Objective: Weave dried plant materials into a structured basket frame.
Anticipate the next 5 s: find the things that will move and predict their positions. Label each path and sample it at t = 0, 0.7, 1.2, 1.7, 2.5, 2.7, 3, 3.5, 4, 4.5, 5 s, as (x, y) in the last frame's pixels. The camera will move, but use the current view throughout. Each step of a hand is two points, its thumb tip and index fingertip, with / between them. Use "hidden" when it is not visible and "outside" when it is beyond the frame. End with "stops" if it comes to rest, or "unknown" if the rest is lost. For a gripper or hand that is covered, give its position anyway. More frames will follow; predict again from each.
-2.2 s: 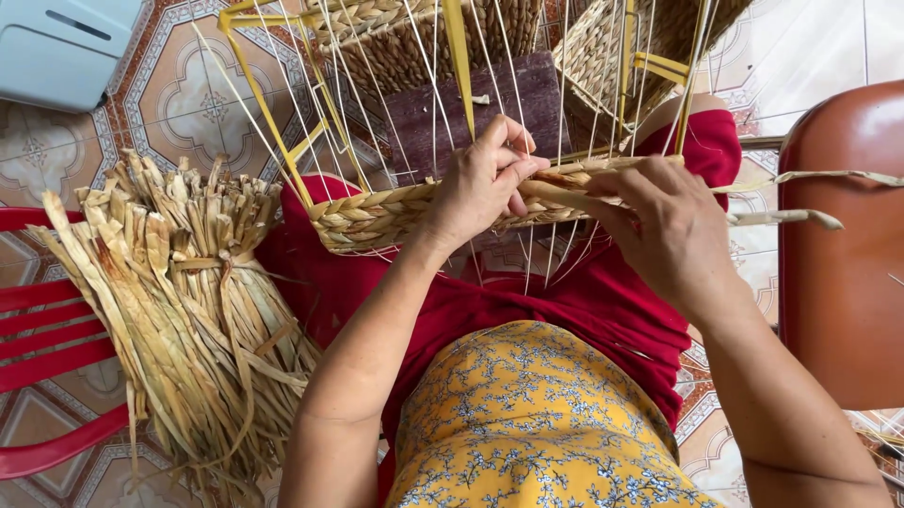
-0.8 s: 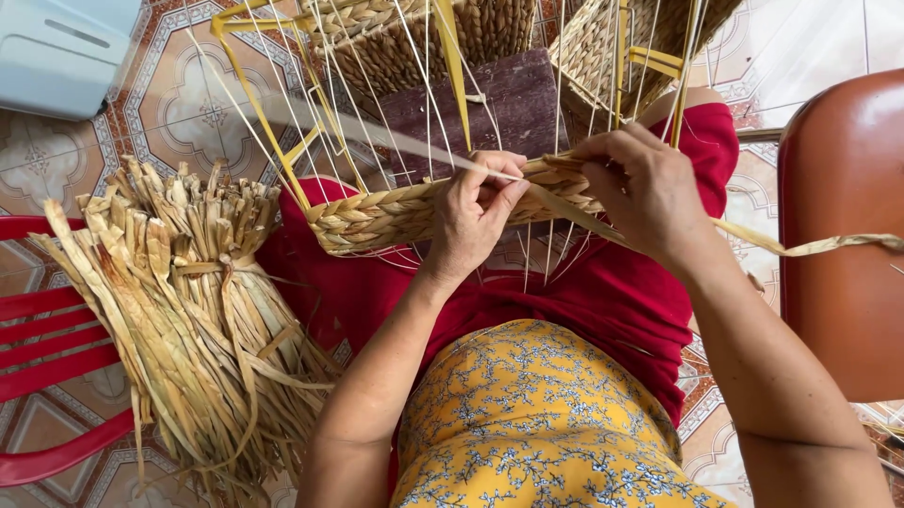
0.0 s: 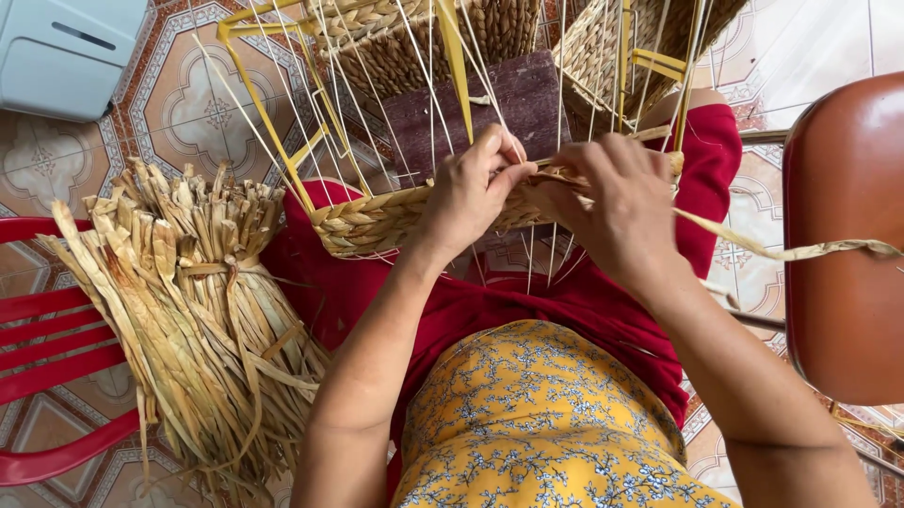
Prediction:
long thin dried strand with twisted tail: (770, 254) (782, 257) (779, 260) (779, 277) (801, 274) (780, 281) (822, 260) (716, 129) (785, 211) (816, 273) (806, 285)
short dried strand: (706, 288) (691, 200) (680, 79) (618, 135) (687, 170) (695, 180) (693, 169) (588, 175) (636, 243) (641, 214) (662, 113)
left hand: (528, 164)/(517, 154) (543, 168)/(552, 164) (542, 166)/(544, 162) (556, 166)/(557, 169) (531, 142)/(534, 131) (566, 147)/(556, 118) (578, 168)/(580, 166) (568, 159)/(570, 139) (583, 154)/(582, 159) (554, 142)/(557, 129) (603, 162)/(599, 161)
right hand: (542, 197)/(565, 172) (568, 157)/(586, 168) (580, 171)/(572, 153) (665, 155)/(636, 166) (628, 191)/(657, 155) (592, 225)/(601, 167) (622, 178)/(612, 159) (608, 141)/(601, 121) (663, 155)/(645, 146) (647, 178)/(656, 168) (639, 178)/(632, 158)

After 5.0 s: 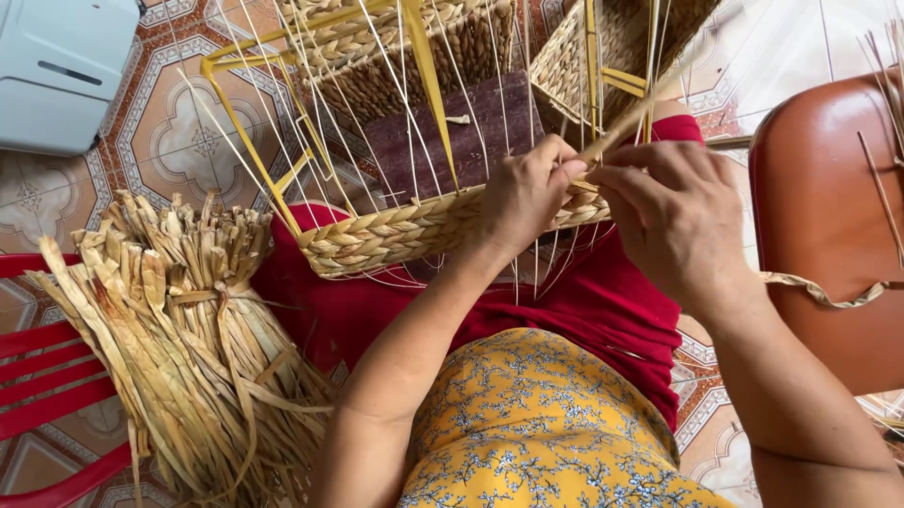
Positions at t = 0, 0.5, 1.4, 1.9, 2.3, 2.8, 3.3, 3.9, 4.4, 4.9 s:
yellow wire basket frame with partly woven side: (455, 165) (452, 164) (444, 165) (439, 161) stops
long thin dried strand with twisted tail: (777, 278) (767, 290) (776, 283) (721, 146) (715, 102) (747, 116) (738, 128) (652, 159) (730, 124) (670, 161)
short dried strand: (629, 120) (627, 83) (675, 157) (657, 172) (647, 180) (655, 227) (660, 221) (663, 183) (639, 103) (679, 183)
left hand: (580, 169)/(575, 168) (568, 158)/(570, 156) (556, 158)/(549, 130) (585, 153)/(576, 161) (581, 150)/(581, 135) (595, 160)/(596, 160) (601, 162)/(594, 135) (620, 166)/(613, 166) (600, 151)/(599, 147) (622, 145)/(625, 146)
right hand: (610, 183)/(602, 165) (626, 148)/(619, 149) (606, 211)/(629, 173) (624, 168)/(623, 156) (667, 120)/(646, 116) (655, 173)/(665, 132) (769, 103)/(804, 50) (655, 162)/(660, 145) (626, 163)/(630, 161) (671, 160)/(690, 146)

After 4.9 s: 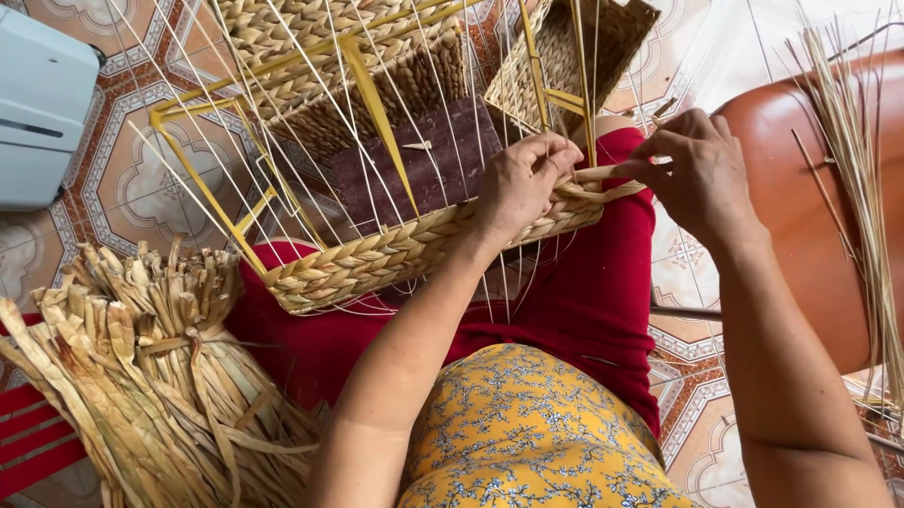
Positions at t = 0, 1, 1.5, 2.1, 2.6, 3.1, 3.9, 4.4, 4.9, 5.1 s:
yellow wire basket frame with partly woven side: (403, 183) (454, 172) (454, 172) (454, 172) (431, 178) (413, 193) (393, 208) (335, 231) (342, 208) (352, 197)
long thick dried strand with brown end: hidden hidden hidden (113, 418) (113, 418) (112, 423) (67, 432) (298, 389) (727, 205) (763, 182)
long thin dried strand with twisted tail: (621, 171) (603, 166) stops
short dried strand: (614, 193) (568, 226) stops
left hand: (576, 159)/(579, 160) (100, 376)/(90, 365) (156, 366)/(142, 372) (9, 394)/(40, 394) (84, 391)/(83, 397) (98, 389)/(87, 398) (44, 382)/(57, 376) (393, 338)/(383, 320) (503, 218)/(503, 199) (538, 187)/(530, 172)

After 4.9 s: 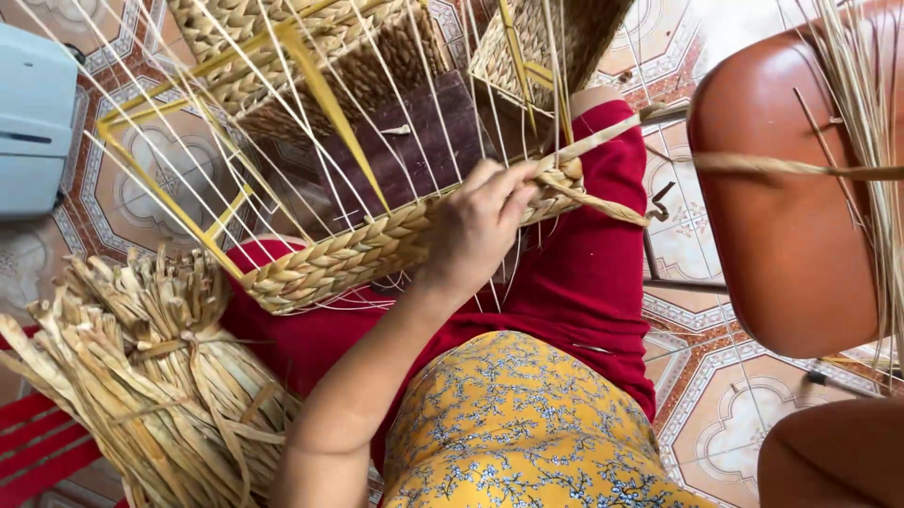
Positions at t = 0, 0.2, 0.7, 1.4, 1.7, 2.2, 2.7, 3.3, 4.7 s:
yellow wire basket frame with partly woven side: (370, 181) (379, 170) (395, 160) (387, 170) (385, 164) (383, 152) (390, 148) (388, 147) (379, 155)
long thick dried strand with brown end: (777, 167) (819, 140) (775, 172) (747, 145) (792, 152) (796, 146) (871, 146) (867, 150) (849, 147)
short dried strand: (596, 203) (596, 203) (596, 203) (577, 196) (622, 133) (625, 90) (593, 94) (593, 92) (582, 95)
left hand: (536, 188)/(535, 168) (570, 156)/(562, 140) (564, 180)/(557, 169) (560, 145)/(554, 134) (583, 156)/(576, 154) (574, 145)/(568, 145) (573, 146)/(566, 148) (572, 148)/(565, 147) (566, 148)/(558, 150)
right hand: (825, 228)/(831, 205) (673, 190)/(689, 169) (589, 154)/(583, 128) (599, 235)/(606, 225) (637, 119)/(641, 106) (821, 153)/(830, 129) outside outside outside

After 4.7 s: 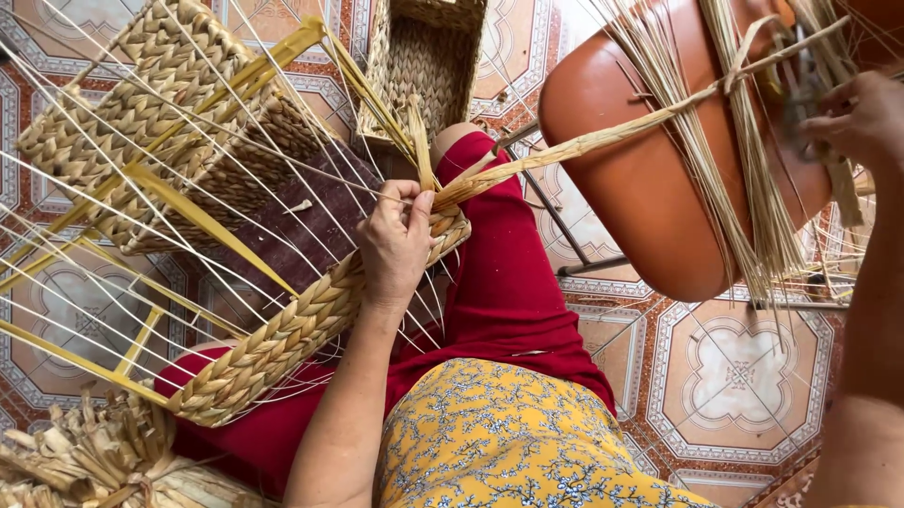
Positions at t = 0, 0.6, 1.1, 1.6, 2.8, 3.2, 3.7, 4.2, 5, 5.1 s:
yellow wire basket frame with partly woven side: (254, 261) (250, 262) (263, 259) (272, 269) (268, 270) (269, 267) (266, 264) (266, 268) (273, 259) (271, 258)
metal scissors with dark handles: (802, 96) (778, 155) (736, 256) (527, 307) (541, 245) (611, 153) (543, 196) stops
long thick dried strand with brown end: (650, 120) (653, 127) (621, 138) (630, 197) (626, 214) (605, 213) (604, 214) (599, 216) (610, 213) (608, 210)
long thin dried strand with twisted tail: (480, 164) (480, 164) (480, 164) (480, 164) (480, 164) (468, 155) (453, 144) (437, 132) (398, 149) (402, 146)
left hand: (428, 192)/(423, 195) (426, 190)/(421, 193) (432, 185)/(425, 188) (436, 195)/(428, 197) (435, 198)/(427, 199) (435, 196)/(427, 197) (432, 197)/(422, 196) (432, 197)/(424, 179) (417, 173)/(425, 176) (410, 172)/(418, 172)

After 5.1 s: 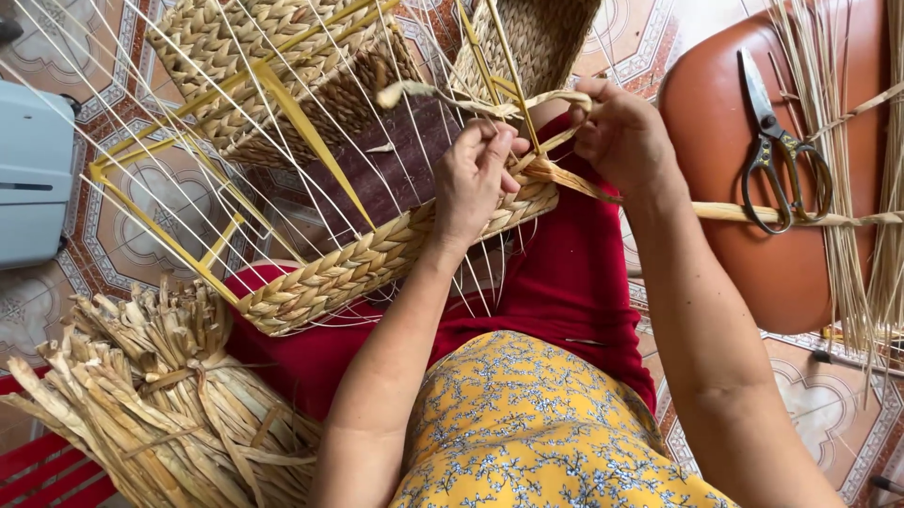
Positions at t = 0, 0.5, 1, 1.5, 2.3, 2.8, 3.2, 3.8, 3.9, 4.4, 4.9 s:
long thick dried strand with brown end: (713, 210) (710, 205) (672, 211) (729, 204) (698, 165) (735, 189) (747, 163) (695, 98) (704, 92) (701, 97) (689, 111)
long thin dried strand with twisted tail: (501, 107) (603, 84) (669, 62) (409, 160) (467, 188) (477, 199) (456, 198) (440, 196) (439, 188) (445, 194) (434, 221)
left hand: (507, 134)/(513, 137) (503, 154)/(503, 135) (547, 154)/(546, 129) (533, 140)/(545, 132) (546, 144)/(529, 139) (550, 146)/(533, 139) (536, 146)/(527, 141) (514, 130)/(517, 124) (511, 127)/(517, 126) (504, 129)/(517, 116) (531, 129)/(522, 136)
right hand: (590, 113)/(582, 96) (642, 69)/(642, 52) (735, 30)/(705, 55) (556, 172)/(566, 164) (628, 170)/(634, 145) (839, 213)/(831, 189) (566, 146)/(561, 135) (536, 136)/(543, 127) (547, 145)/(537, 128) (543, 165)/(525, 129) (539, 161)/(531, 137)

